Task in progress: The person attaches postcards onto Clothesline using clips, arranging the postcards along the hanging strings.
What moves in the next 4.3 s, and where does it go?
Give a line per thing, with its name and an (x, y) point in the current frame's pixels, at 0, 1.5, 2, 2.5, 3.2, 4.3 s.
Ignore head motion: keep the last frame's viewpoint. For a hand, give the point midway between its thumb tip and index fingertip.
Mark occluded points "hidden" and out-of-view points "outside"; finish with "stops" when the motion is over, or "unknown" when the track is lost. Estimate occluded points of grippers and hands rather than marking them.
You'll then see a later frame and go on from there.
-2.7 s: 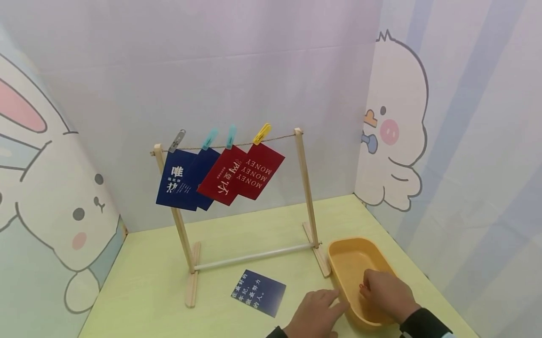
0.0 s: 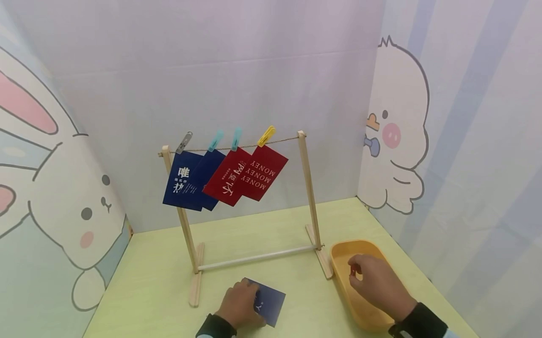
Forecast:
dark blue postcard with rows of white text: (262, 301) (255, 303) (265, 282) (273, 258) (277, 233) (275, 198)
small red clothespin: (353, 270) (351, 270) (344, 260) (335, 246) (325, 218) (311, 186)
left hand: (265, 306) (257, 294) (262, 278) (269, 258) (272, 235) (270, 202)
right hand: (353, 271) (350, 271) (344, 264) (337, 246) (329, 220) (314, 187)

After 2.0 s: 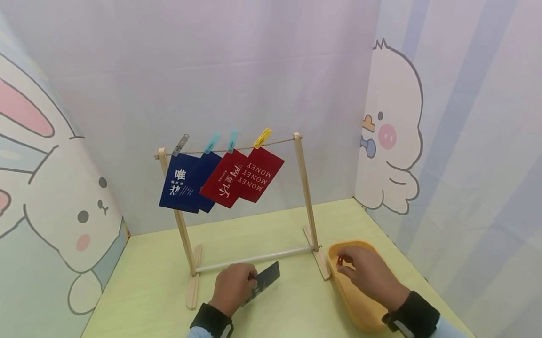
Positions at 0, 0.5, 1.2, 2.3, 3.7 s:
dark blue postcard with rows of white text: (262, 284) (270, 259) (273, 234) (272, 199) (277, 172)
small red clothespin: (340, 261) (332, 246) (321, 219) (307, 187) (289, 142)
left hand: (259, 279) (266, 260) (269, 236) (267, 203) (271, 173)
right hand: (340, 264) (333, 246) (325, 221) (309, 188) (293, 141)

